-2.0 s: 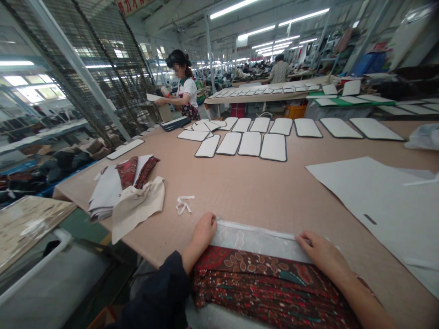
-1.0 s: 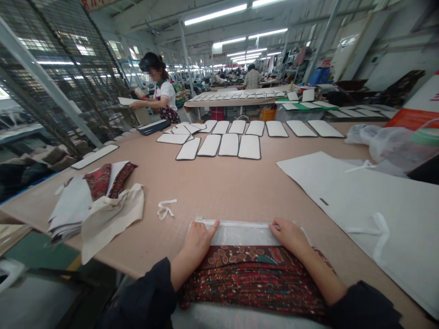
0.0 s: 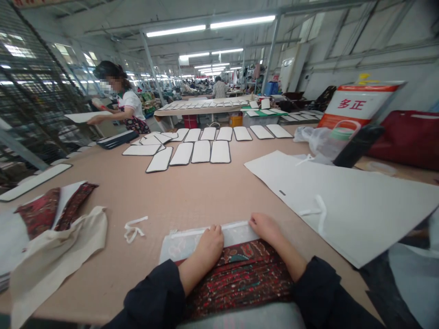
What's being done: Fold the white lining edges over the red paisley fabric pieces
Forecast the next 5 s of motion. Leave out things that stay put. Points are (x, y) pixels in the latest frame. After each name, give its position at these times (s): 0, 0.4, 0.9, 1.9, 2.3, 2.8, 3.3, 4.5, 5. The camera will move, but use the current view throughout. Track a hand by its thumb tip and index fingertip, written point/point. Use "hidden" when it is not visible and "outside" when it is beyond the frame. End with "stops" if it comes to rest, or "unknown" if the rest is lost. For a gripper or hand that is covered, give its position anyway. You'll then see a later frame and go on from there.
red paisley fabric piece with white lining: (232, 237) (232, 237) (232, 237) (210, 247) (207, 242) (207, 236) (209, 238) (246, 237) (231, 232)
narrow white strip: (225, 227) (231, 225) (232, 225) (219, 231) (218, 232) (219, 230) (217, 229) (237, 223) (216, 225)
left hand: (219, 239)/(220, 240) (223, 236)/(231, 226) (229, 241)/(232, 227) (181, 249)/(186, 241) (178, 252)/(183, 242) (174, 252)/(181, 242) (186, 242)/(193, 233) (234, 230)/(237, 226) (258, 220)/(256, 217)
right hand: (252, 221)/(253, 224) (261, 220)/(262, 223) (264, 218)/(263, 221) (261, 234)/(251, 232) (262, 231)/(253, 231) (267, 235)/(255, 230) (258, 230)/(245, 227) (267, 223)/(267, 226) (264, 218)/(260, 209)

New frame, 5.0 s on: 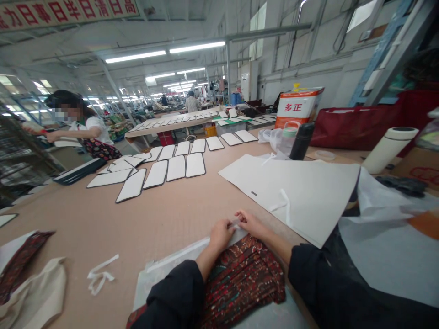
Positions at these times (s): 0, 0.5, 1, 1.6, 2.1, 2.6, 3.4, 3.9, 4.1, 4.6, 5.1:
red paisley fabric piece with white lining: (198, 253) (196, 254) (195, 255) (195, 255) (194, 255) (192, 255) (204, 257) (191, 266) (210, 253) (199, 263) (199, 263)
left hand: (234, 229)/(233, 226) (236, 230)/(236, 229) (234, 232)/(236, 229) (234, 233)/(236, 230) (231, 230)/(231, 230) (226, 238)/(227, 238) (173, 268)/(176, 270) (156, 277)/(159, 275) (156, 275)/(157, 275) (145, 291)/(149, 287) (143, 289)/(149, 284)
right hand: (240, 225)/(235, 216) (239, 223)/(238, 224) (237, 220)/(237, 222) (238, 221)/(237, 221) (237, 224)/(233, 227) unknown

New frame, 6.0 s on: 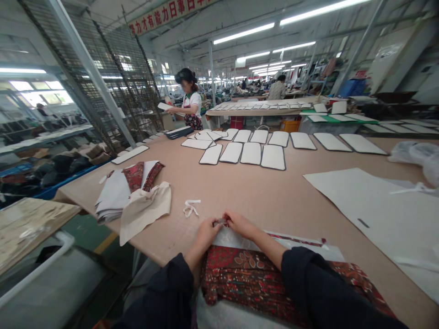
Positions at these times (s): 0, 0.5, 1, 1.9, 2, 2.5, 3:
red paisley fabric piece with white lining: (280, 243) (247, 242) (244, 242) (294, 243) (265, 240) (329, 242) hidden
red paisley fabric piece with white lining: (247, 259) (247, 259) (247, 259) (247, 259) (247, 259) (258, 235) (260, 241)
left hand: (221, 225)/(220, 224) (221, 227)/(220, 229) (222, 229)/(224, 227) (223, 226)/(227, 226) (223, 226)/(226, 226) (240, 233)/(242, 233) (241, 267)/(240, 269)
right hand: (230, 222)/(224, 221) (225, 219)/(222, 223) (225, 220)/(222, 219) (257, 239)/(255, 239) (279, 240)/(277, 242) (296, 255)/(293, 253) (272, 237)/(270, 237)

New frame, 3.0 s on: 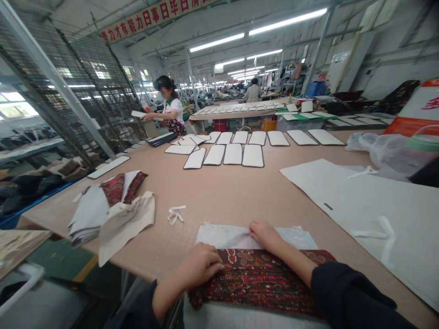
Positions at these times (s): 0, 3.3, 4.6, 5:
narrow white strip: hidden (210, 204) (251, 224) (245, 230)
left hand: (223, 266)/(223, 269) (204, 199)/(207, 202) (207, 225)/(207, 228) (206, 229)/(207, 230)
right hand: (254, 233)/(252, 234) (217, 204)/(215, 205) (281, 216)/(279, 220) (277, 227)/(278, 230)

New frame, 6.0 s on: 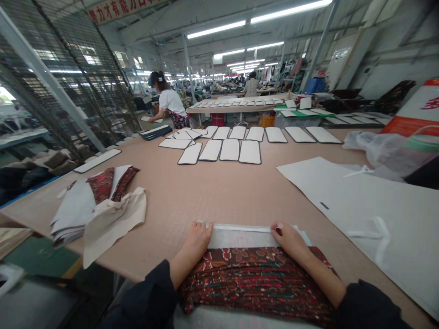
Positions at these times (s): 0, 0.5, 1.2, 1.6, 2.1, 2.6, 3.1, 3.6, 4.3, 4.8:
red paisley fabric piece with white lining: (241, 239) (241, 239) (241, 239) (241, 239) (241, 239) (241, 239) (248, 239) (257, 236) (239, 228) (241, 228)
narrow white strip: (241, 228) (246, 227) (257, 226) (260, 225) (261, 225) (257, 225) (249, 229) (261, 226) (243, 221) (245, 222)
left hand: (207, 232)/(212, 226) (220, 234)/(224, 230) (250, 237)/(252, 235) (255, 236)/(261, 229) (254, 236)/(261, 228) (256, 237)/(261, 230) (204, 237)/(209, 235) (239, 226)/(242, 225) (292, 227)/(292, 227) (293, 228)/(293, 227)
right hand: (274, 229)/(273, 232) (274, 228)/(272, 230) (287, 228)/(284, 229) (290, 229)/(287, 229) (297, 229)/(294, 227) (273, 235)/(265, 233) (303, 241)/(290, 237) (302, 229)/(300, 230) (300, 224)/(297, 219) (296, 219)/(297, 224)

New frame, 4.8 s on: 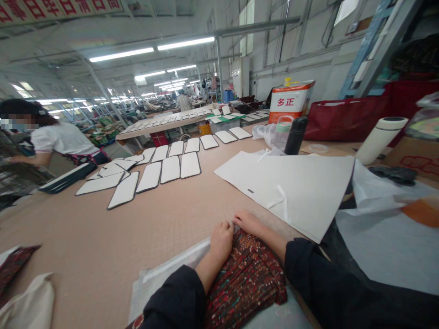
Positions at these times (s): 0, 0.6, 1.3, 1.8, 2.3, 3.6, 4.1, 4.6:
red paisley fabric piece with white lining: (193, 257) (191, 258) (189, 261) (183, 263) (205, 256) (166, 292) (183, 282) (179, 284)
left hand: (232, 231)/(233, 229) (232, 233)/(234, 229) (230, 231)/(232, 229) (226, 236)/(227, 238) (199, 250)/(201, 257) (157, 289)/(161, 289) (143, 298)/(146, 296) (142, 301)/(145, 302)
right hand: (233, 220)/(236, 224) (236, 221)/(235, 222) (235, 222)/(231, 224) (235, 232)/(230, 234) (234, 237)/(230, 238) (194, 264)/(193, 268) (159, 281)/(159, 286) (151, 292)/(153, 294)

